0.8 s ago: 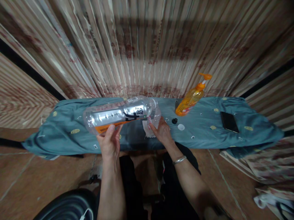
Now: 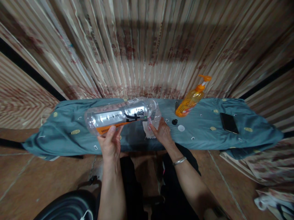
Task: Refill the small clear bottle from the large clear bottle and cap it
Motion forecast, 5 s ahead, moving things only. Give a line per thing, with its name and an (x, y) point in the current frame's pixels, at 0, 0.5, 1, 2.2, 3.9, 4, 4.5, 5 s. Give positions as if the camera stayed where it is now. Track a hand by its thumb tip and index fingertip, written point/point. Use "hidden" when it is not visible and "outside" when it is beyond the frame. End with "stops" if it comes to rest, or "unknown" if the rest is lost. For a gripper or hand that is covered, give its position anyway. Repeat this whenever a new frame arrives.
right hand: (150, 124)/(157, 118) (151, 124)/(157, 117) (150, 124)/(157, 118) (150, 125)/(162, 113) (150, 123)/(157, 115) stops

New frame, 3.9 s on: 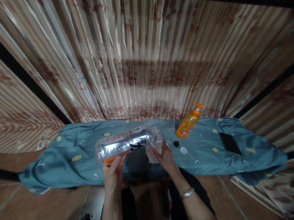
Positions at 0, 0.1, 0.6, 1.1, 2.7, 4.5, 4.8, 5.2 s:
left hand: (121, 154)/(115, 151) (121, 153)/(116, 151) (120, 153)/(113, 149) (121, 153)/(114, 147) stops

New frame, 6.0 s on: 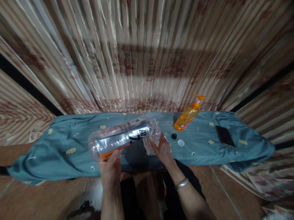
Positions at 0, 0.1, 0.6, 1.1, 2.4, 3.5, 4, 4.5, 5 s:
left hand: (119, 147)/(109, 139) (118, 147)/(109, 139) (119, 147)/(108, 138) (119, 148)/(109, 139) (119, 148)/(100, 135) (120, 148)/(100, 135) (120, 148)/(102, 135) (120, 148)/(102, 135) (120, 148)/(99, 135)

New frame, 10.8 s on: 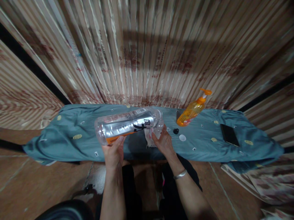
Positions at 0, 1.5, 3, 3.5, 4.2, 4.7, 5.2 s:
left hand: (124, 134)/(106, 121) (124, 134)/(105, 121) (125, 134)/(107, 121) (124, 134)/(108, 122) (124, 134)/(107, 121) (124, 134)/(110, 122) (123, 133)/(114, 127)

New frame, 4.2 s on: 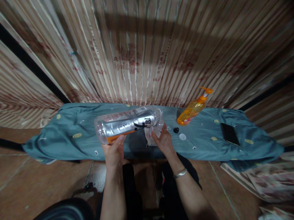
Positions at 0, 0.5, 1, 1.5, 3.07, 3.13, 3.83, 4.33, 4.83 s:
left hand: (124, 133)/(106, 120) (124, 133)/(109, 121) (123, 132)/(114, 126) (122, 132)/(115, 128) (121, 129)/(115, 125) (121, 130)/(115, 126) (121, 133)/(114, 127) (121, 134)/(111, 127) (120, 135)/(110, 127)

